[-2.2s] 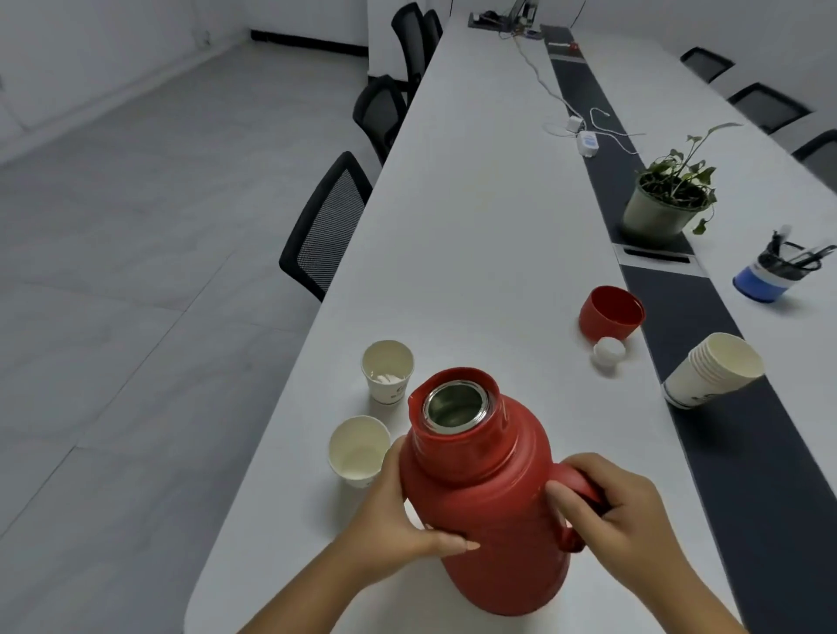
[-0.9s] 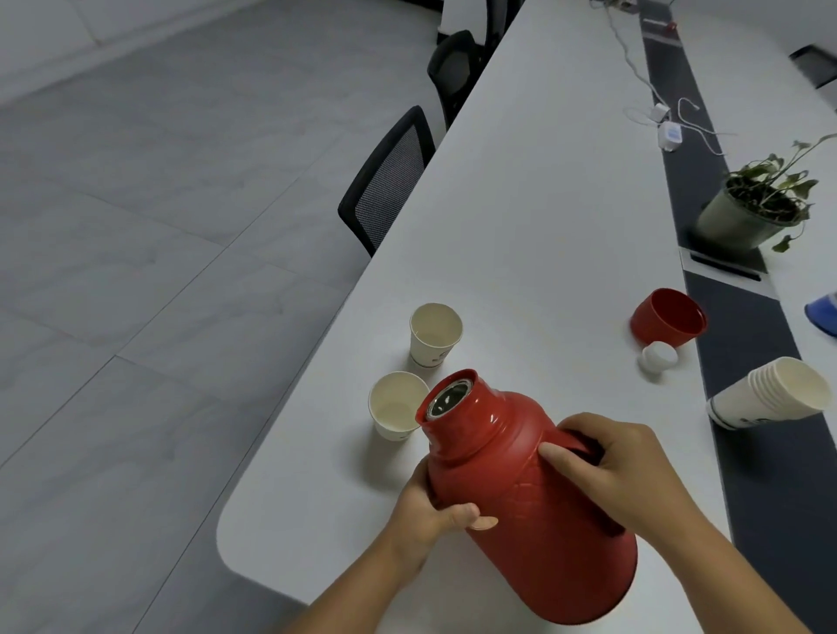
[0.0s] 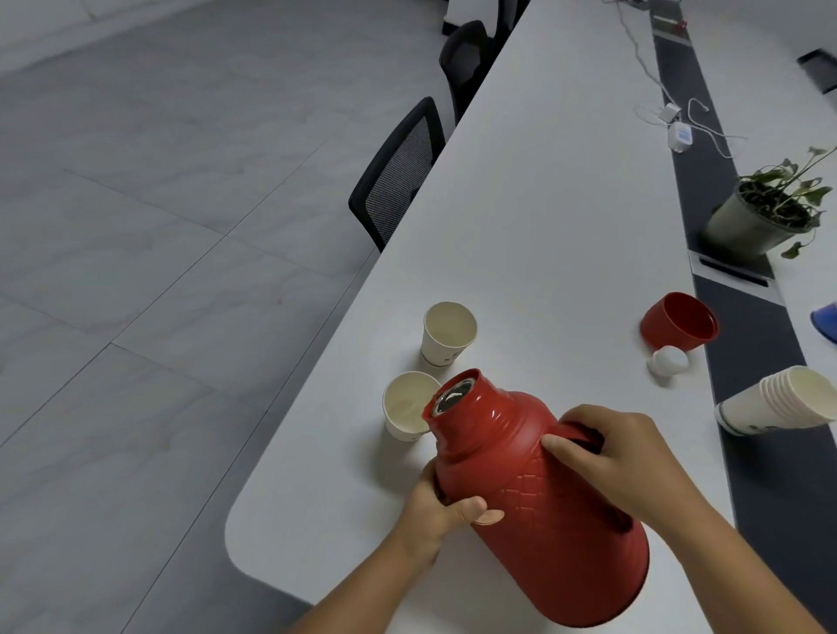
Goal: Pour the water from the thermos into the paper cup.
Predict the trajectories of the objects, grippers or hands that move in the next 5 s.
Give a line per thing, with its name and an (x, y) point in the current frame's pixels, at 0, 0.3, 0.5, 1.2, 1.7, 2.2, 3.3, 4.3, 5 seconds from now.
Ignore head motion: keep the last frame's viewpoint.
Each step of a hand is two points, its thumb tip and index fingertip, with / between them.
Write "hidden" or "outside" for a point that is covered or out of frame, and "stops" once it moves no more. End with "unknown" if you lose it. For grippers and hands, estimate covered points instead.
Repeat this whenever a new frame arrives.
red thermos: (536, 499) (538, 502) (539, 502) (539, 504) (539, 502) (535, 501) (578, 397) (574, 259) (577, 261)
left hand: (510, 529)/(483, 460) (508, 526)/(484, 463) (510, 536)/(484, 466) (513, 536)/(485, 466) (508, 532)/(483, 467) (513, 528)/(482, 462) (585, 437)/(578, 336) (581, 278)/(579, 224) (727, 409)/(753, 374)
right hand: (537, 435)/(548, 440) (536, 435)/(549, 442) (535, 435)/(547, 442) (535, 432)/(546, 440) (536, 430)/(545, 438) (538, 437)/(549, 445) (641, 424)/(651, 418) (612, 277)/(628, 263) (822, 430)/outside

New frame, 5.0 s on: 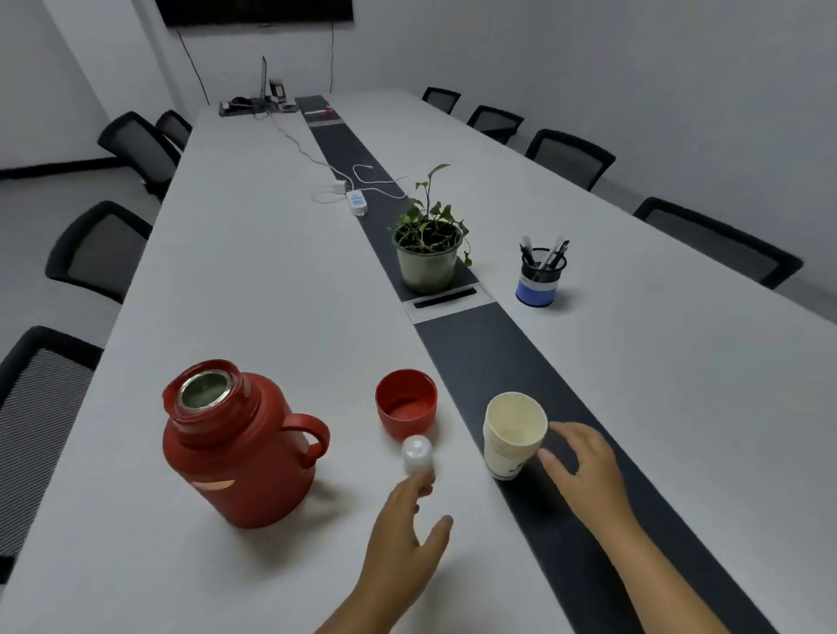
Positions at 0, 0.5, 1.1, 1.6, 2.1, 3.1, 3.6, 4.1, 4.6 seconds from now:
red thermos: (239, 447) (239, 447) (239, 447) (239, 447) (239, 447) (239, 447) (239, 447) (245, 444) (281, 478)
white paper cup: (515, 426) (522, 418) (521, 423) (570, 377) (432, 556) outside outside stops
left hand: (451, 516)/(440, 469) (548, 437)/(510, 391) (549, 442)/(505, 393) (551, 442)/(520, 392) outside outside outside (227, 486)/(201, 429) (255, 522)/(220, 447)
right hand: (540, 451)/(544, 423) (542, 432)/(531, 423) (554, 439)/(549, 434) (573, 408)/(598, 381) (442, 606)/(452, 556) outside/(229, 608) (294, 577)/(303, 516) (308, 434)/(297, 431) (355, 473)/(352, 481)

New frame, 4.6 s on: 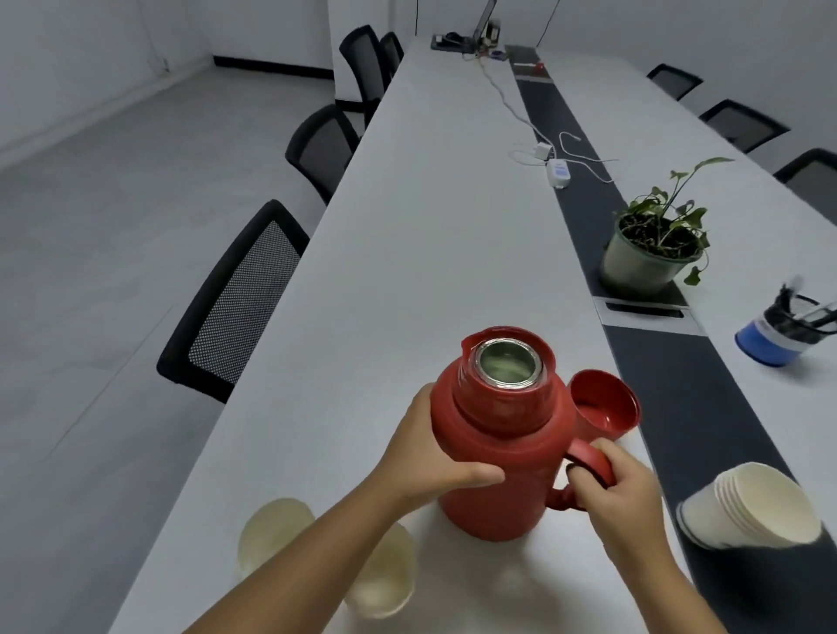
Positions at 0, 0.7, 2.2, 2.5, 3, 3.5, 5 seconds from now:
red thermos: (502, 438) outside outside outside outside outside outside
left hand: (502, 478)/(473, 385) outside outside outside outside outside outside
right hand: (570, 467)/(573, 476) outside outside outside outside outside outside

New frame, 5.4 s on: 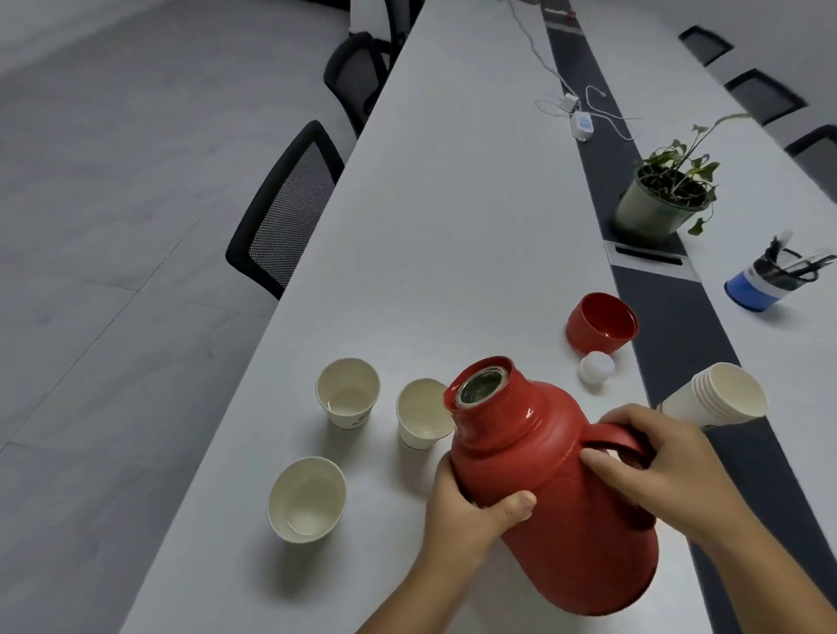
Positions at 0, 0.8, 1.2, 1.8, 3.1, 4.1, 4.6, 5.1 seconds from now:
red thermos: (549, 486) (538, 314) (527, 295) stops
white paper cup: (727, 393) (727, 393) (727, 393) (727, 393) (750, 401) (772, 404) outside (676, 533)
left hand: (543, 513)/(494, 448) (554, 343)/(542, 277) (548, 322)/(521, 270) (677, 442)/(666, 405) (769, 433)/(764, 381) (788, 434)/(754, 385) (790, 436)/(769, 382) (515, 568)/(495, 526)
right hand: (576, 457)/(587, 445) (580, 337)/(597, 327) (568, 313)/(579, 303) (775, 444)/(776, 423) (765, 413)/(744, 401) (759, 426)/(771, 423) outside (668, 573)/(655, 529)

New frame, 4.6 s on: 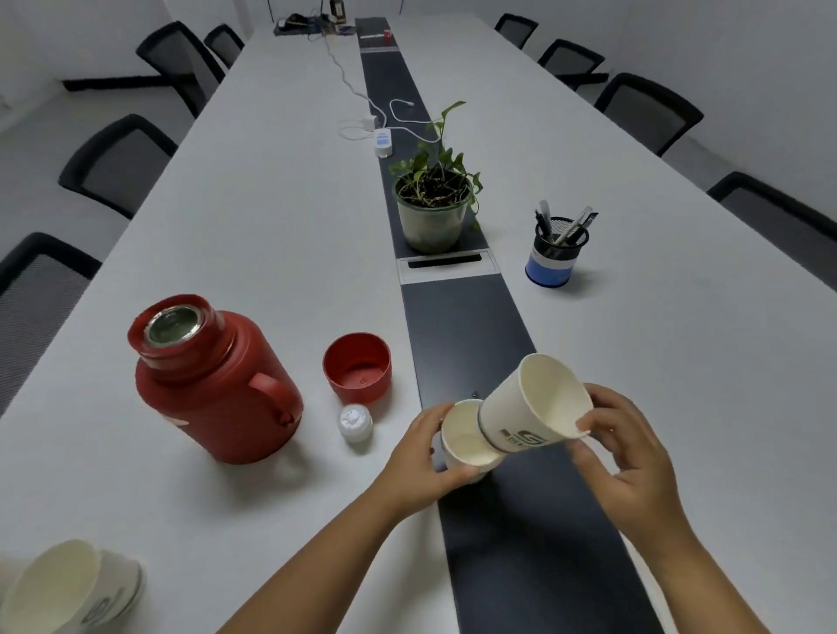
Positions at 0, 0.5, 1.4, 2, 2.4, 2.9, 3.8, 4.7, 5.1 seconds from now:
red thermos: (217, 382) (217, 382) (217, 382) (217, 382) (216, 388) (197, 470) outside outside outside
white paper cup: (535, 405) outside outside outside stops
left hand: (489, 471)/(473, 404) outside outside outside/(18, 599) (187, 428)/(167, 356) (143, 555)/(139, 440) outside outside outside
right hand: (547, 443)/(567, 426) outside outside (224, 542)/(253, 490) (272, 400)/(269, 404) (253, 512)/(261, 514) outside outside outside

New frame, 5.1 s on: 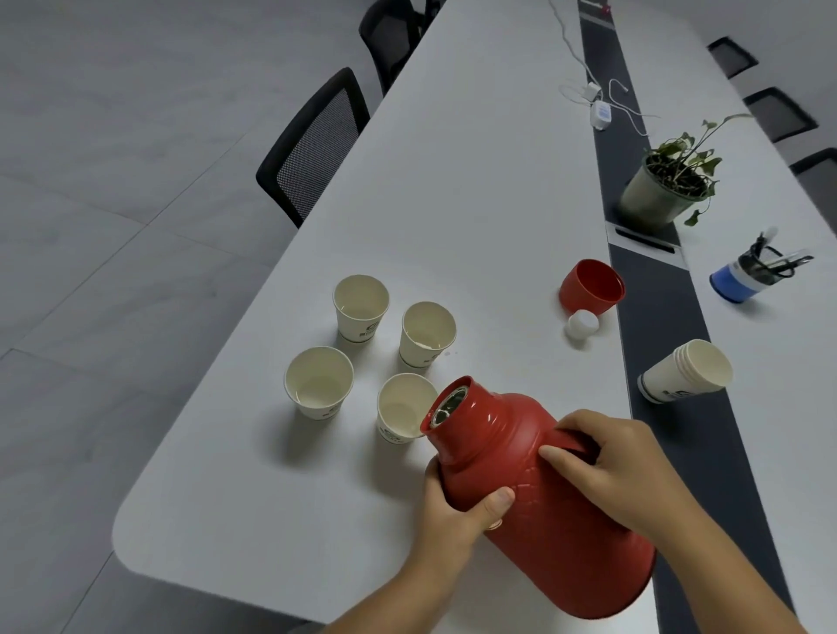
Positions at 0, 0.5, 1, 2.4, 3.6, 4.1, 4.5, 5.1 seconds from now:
red thermos: (539, 498) (538, 495) (534, 492) (544, 494) (546, 471) (581, 337) (558, 247) (551, 234)
left hand: (521, 509)/(476, 451) (515, 511)/(471, 448) (512, 502)/(474, 451) (522, 507)/(483, 456) (561, 507)/(485, 419) (590, 382)/(563, 281) (565, 280)/(529, 212) (556, 284)/(535, 240)
right hand: (537, 444)/(540, 438) (529, 438)/(533, 432) (525, 431)/(529, 425) (531, 431)/(539, 423) (578, 457)/(591, 455) (606, 375)/(626, 369) (570, 281)/(593, 272) (619, 296)/(619, 285)

